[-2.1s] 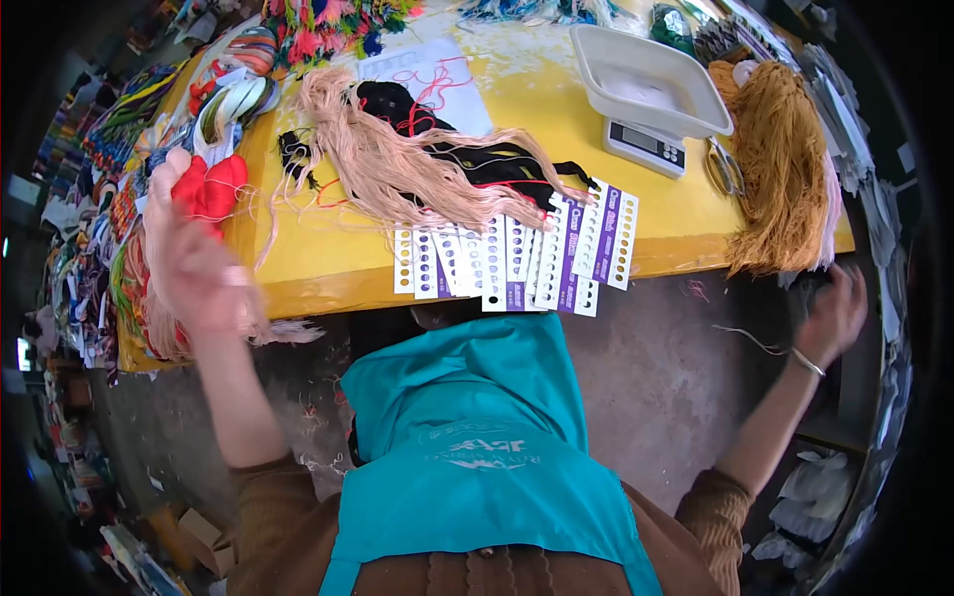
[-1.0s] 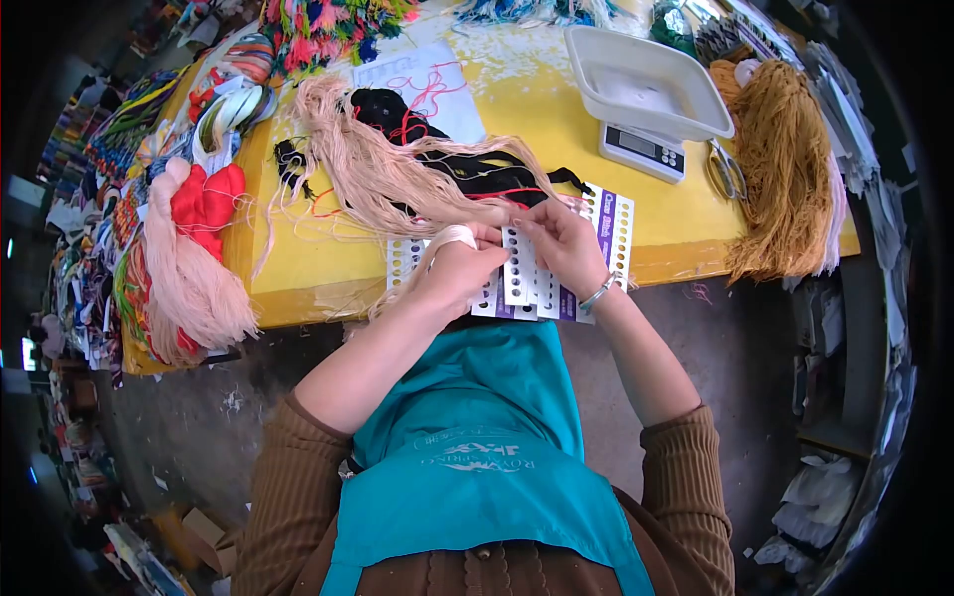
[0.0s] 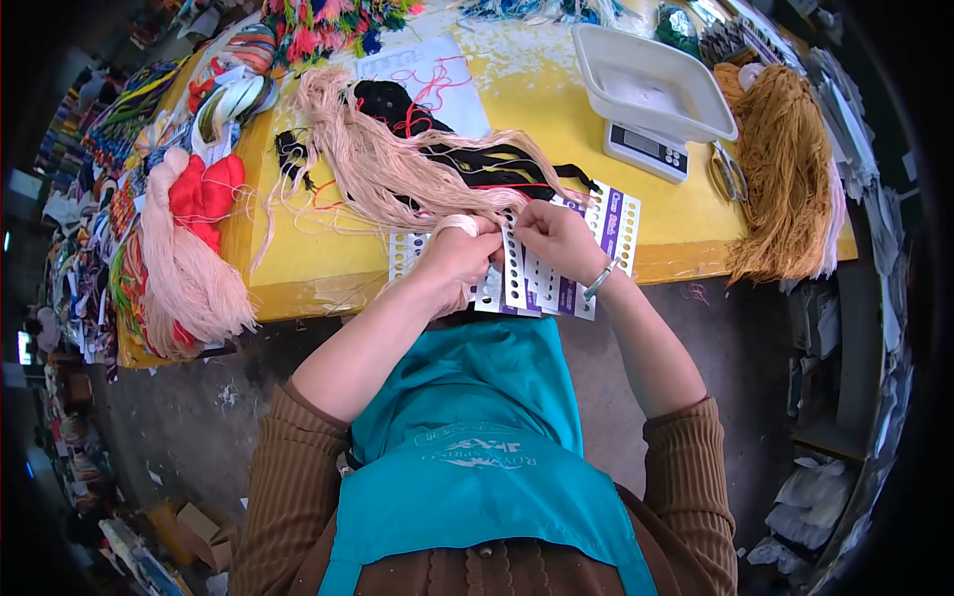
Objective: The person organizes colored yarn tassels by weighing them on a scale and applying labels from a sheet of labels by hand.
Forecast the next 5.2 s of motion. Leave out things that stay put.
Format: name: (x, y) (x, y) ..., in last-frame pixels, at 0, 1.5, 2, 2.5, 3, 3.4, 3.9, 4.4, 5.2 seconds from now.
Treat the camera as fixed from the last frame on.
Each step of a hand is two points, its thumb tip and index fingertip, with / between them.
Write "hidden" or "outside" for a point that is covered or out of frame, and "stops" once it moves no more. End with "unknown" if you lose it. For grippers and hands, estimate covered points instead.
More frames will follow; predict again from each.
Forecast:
small pale pink thread bundle: (452, 226) (293, 265) (404, 263) (388, 275) (226, 305) (454, 248) (467, 255) (479, 234) (468, 235)
stack of white and purple thread cards: (516, 268) (503, 266) (509, 267) (509, 267) (509, 267) (509, 267) (540, 269) (542, 274) (532, 272)
left hand: (499, 240)/(507, 247) (254, 168)/(253, 174) (398, 206)/(444, 196) (380, 208)/(435, 206) (135, 240)/(137, 230) (507, 245)/(520, 249) (515, 248)/(519, 252) (524, 247)/(527, 249) (512, 252)/(520, 246)
right hand: (522, 233)/(524, 233) (520, 233)/(520, 226) (447, 250)/(446, 240) (542, 230)/(537, 229) (867, 342)/(866, 338) (563, 228)/(562, 228) (549, 229)/(550, 231) (550, 230)/(550, 230) (540, 238)/(542, 237)

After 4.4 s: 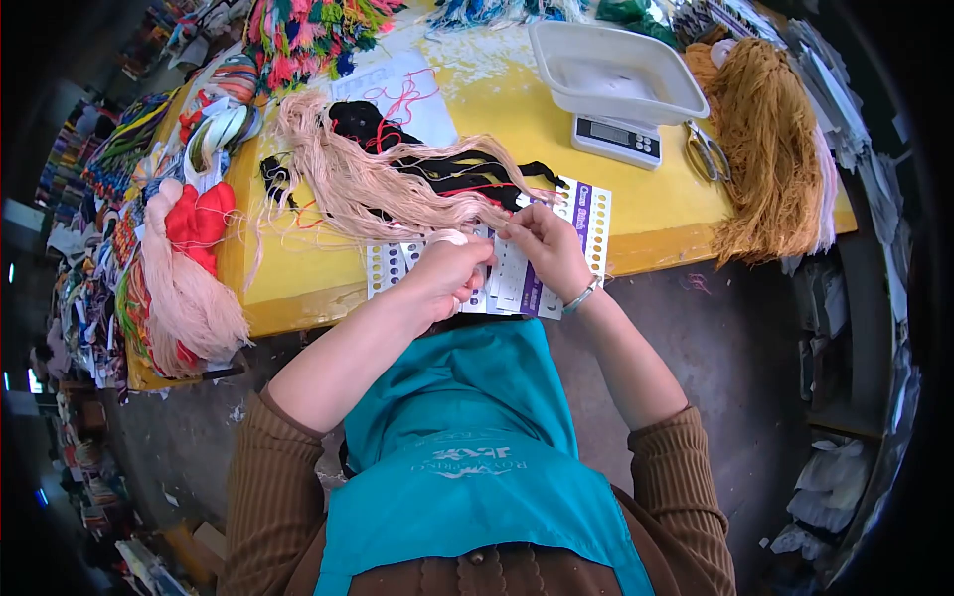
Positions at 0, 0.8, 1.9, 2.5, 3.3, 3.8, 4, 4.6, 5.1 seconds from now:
small pale pink thread bundle: (444, 238) (436, 241) (438, 234) (442, 228) (433, 228) (356, 285) (277, 284) (384, 281) (304, 301)
stack of white and purple thread cards: (504, 271) (495, 270) (495, 268) (497, 270) (494, 274) (486, 271) (477, 269) (469, 262) (469, 262)
left hand: (489, 247)/(494, 249) (478, 253)/(488, 247) (485, 239)/(492, 248) (487, 239)/(494, 248) (486, 235)/(495, 251) (347, 189)/(337, 209) (231, 192)/(239, 195) (377, 222)/(426, 213) (268, 239)/(292, 236)
right hand: (515, 229)/(517, 229) (506, 237)/(509, 236) (506, 227)/(512, 235) (501, 235)/(510, 239) (489, 225)/(502, 228) (499, 233)/(504, 230) (501, 237)/(502, 231) (400, 271)/(400, 264) (709, 239)/(706, 260)

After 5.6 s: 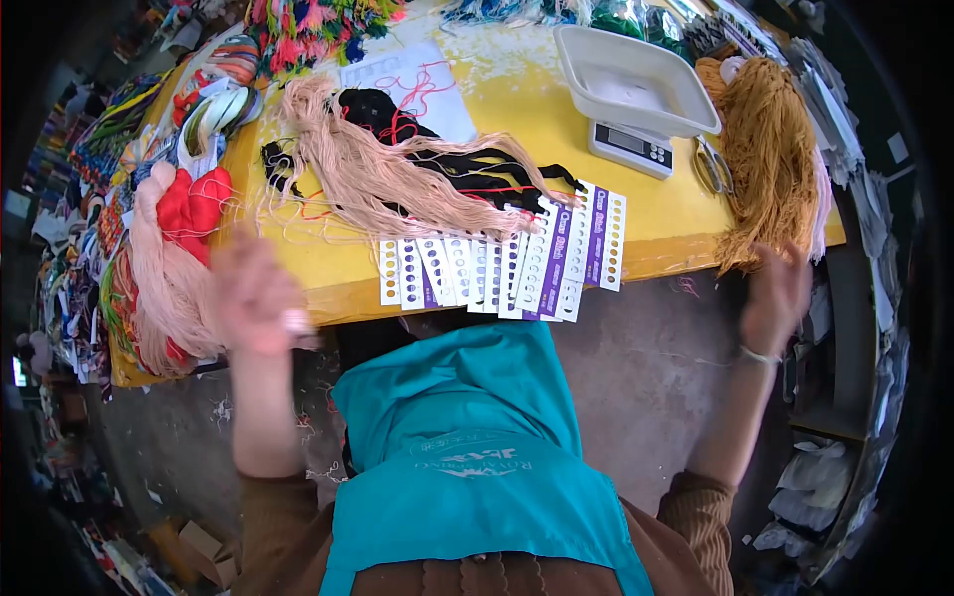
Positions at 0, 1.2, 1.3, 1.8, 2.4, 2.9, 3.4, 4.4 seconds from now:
small pale pink thread bundle: (295, 323) (467, 253) (469, 251) (469, 244) (473, 230) (447, 232) (479, 239) (309, 270)
stack of white and purple thread cards: (504, 264) (532, 271) (531, 270) (526, 278) (521, 278) (517, 279) (524, 286) (503, 270)
left hand: (222, 255)/(246, 235) (526, 266)/(520, 251) (527, 266)/(523, 248) (518, 250)/(526, 248) (516, 250)/(519, 256) (503, 241)/(507, 244) (524, 249)/(528, 262) (276, 176)/(312, 171)
right hand: (773, 259)/(778, 245) (553, 230)/(554, 235) (550, 234)/(550, 239) (536, 246)/(538, 250) (531, 248)/(536, 253) (522, 252)/(533, 247) (521, 239)/(527, 239) (525, 244)/(525, 242)

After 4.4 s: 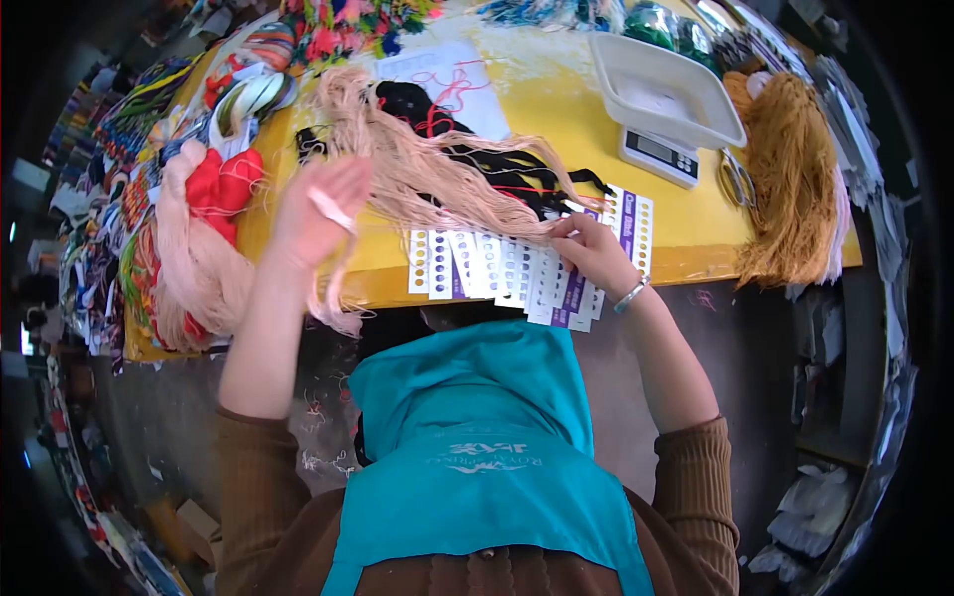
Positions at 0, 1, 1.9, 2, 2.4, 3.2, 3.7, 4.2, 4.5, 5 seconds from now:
small pale pink thread bundle: (340, 253) (273, 288) (504, 240) (510, 240) (506, 240) (520, 231) (510, 230) (508, 217) (341, 261) (439, 260)
stack of white and purple thread cards: (529, 268) (543, 276) (543, 276) (543, 276) (551, 276) (562, 276) (552, 284) (556, 276) (542, 272) (561, 272)
left hand: (314, 158)/(350, 157) (151, 217)/(157, 217) (575, 239)/(573, 241) (573, 238)/(571, 244) (558, 239)/(564, 237) (571, 242)/(575, 243) (563, 248)/(565, 253) (551, 228)/(546, 240) (291, 148)/(295, 153) (434, 190)/(482, 185)
right hand: (555, 242)/(555, 240) (854, 330)/(847, 343) (579, 249)/(578, 252) (581, 247)/(580, 250) (581, 238)/(583, 240) (580, 241)/(581, 244) (560, 247)/(573, 245) (572, 232)/(576, 232) (573, 239)/(574, 235) (529, 245)/(527, 236)

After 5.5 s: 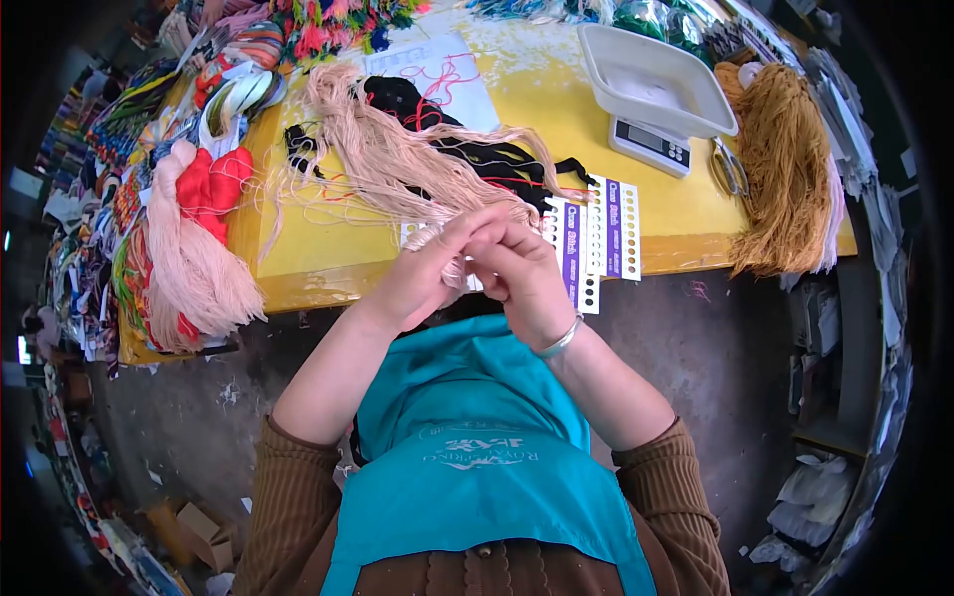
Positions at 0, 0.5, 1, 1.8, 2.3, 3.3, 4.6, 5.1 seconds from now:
small pale pink thread bundle: (452, 268) (453, 266) (286, 286) (495, 218) (539, 217) (528, 228) (496, 204) (441, 274)
stack of white and purple thread cards: (566, 246) (566, 246) (566, 246) (566, 246) (566, 246) (593, 261) (545, 260) (537, 268)
left hand: (462, 217)/(505, 207) (459, 213)/(505, 209) (183, 219)/(194, 218) (565, 219)/(574, 226) (597, 220)/(597, 227) (576, 239)/(580, 231) (549, 213)/(546, 228) (446, 194)/(429, 213)
right hand: (475, 248)/(474, 248) (512, 232)/(516, 240) (753, 303)/(751, 306) (641, 206)/(626, 212) (608, 233)/(608, 231) (592, 232)/(593, 233) (573, 214)/(572, 220) (567, 231)/(566, 224)

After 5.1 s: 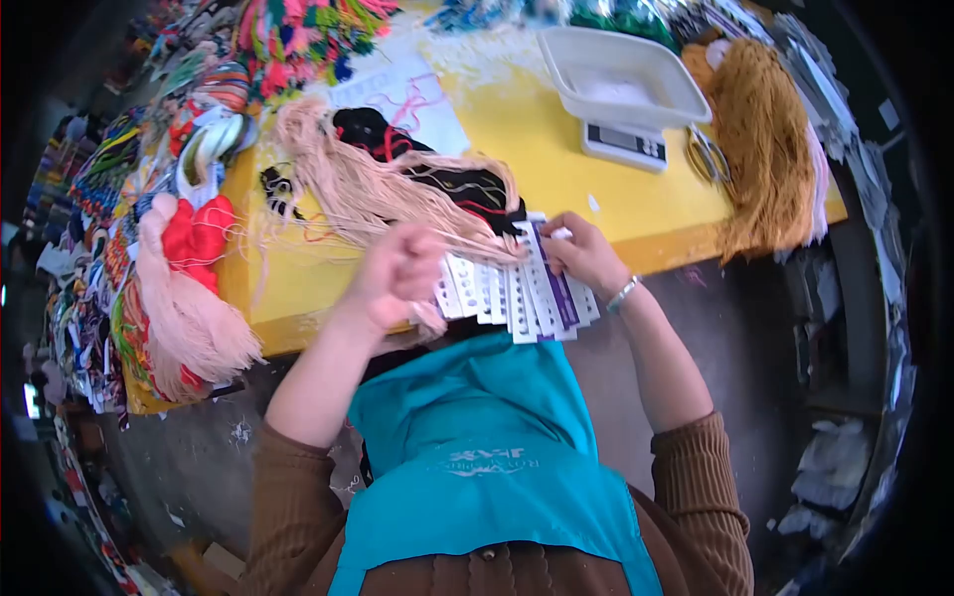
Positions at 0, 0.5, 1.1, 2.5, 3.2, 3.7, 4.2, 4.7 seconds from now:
small pale pink thread bundle: (423, 310) (272, 306) (181, 348) (185, 381) hidden hidden hidden hidden
stack of white and purple thread cards: (519, 291) (481, 285) (382, 345) (382, 345) (452, 287) (437, 259) (434, 232) (364, 205)
long peach thread bunch: (373, 191) (373, 191) (373, 191) (373, 191) (373, 191) (360, 194) (351, 179) (307, 148)
black thread bunch: (429, 176) (429, 176) (429, 176) (429, 176) (429, 176) (402, 151) (389, 142) (355, 123)
left hand: (419, 230)/(404, 251) (219, 200)/(232, 183) (149, 332)/(145, 287) (114, 388)/(139, 406) (272, 328)/(270, 293) (397, 283)/(407, 272) (418, 247)/(421, 235) (341, 226)/(357, 209)
right hand: (547, 246)/(546, 238) (545, 242)/(544, 237) (213, 359)/(223, 354) (251, 369)/(242, 359) (527, 361)/(513, 287) (459, 315)/(454, 262) (450, 288)/(444, 244) (502, 220)/(511, 196)

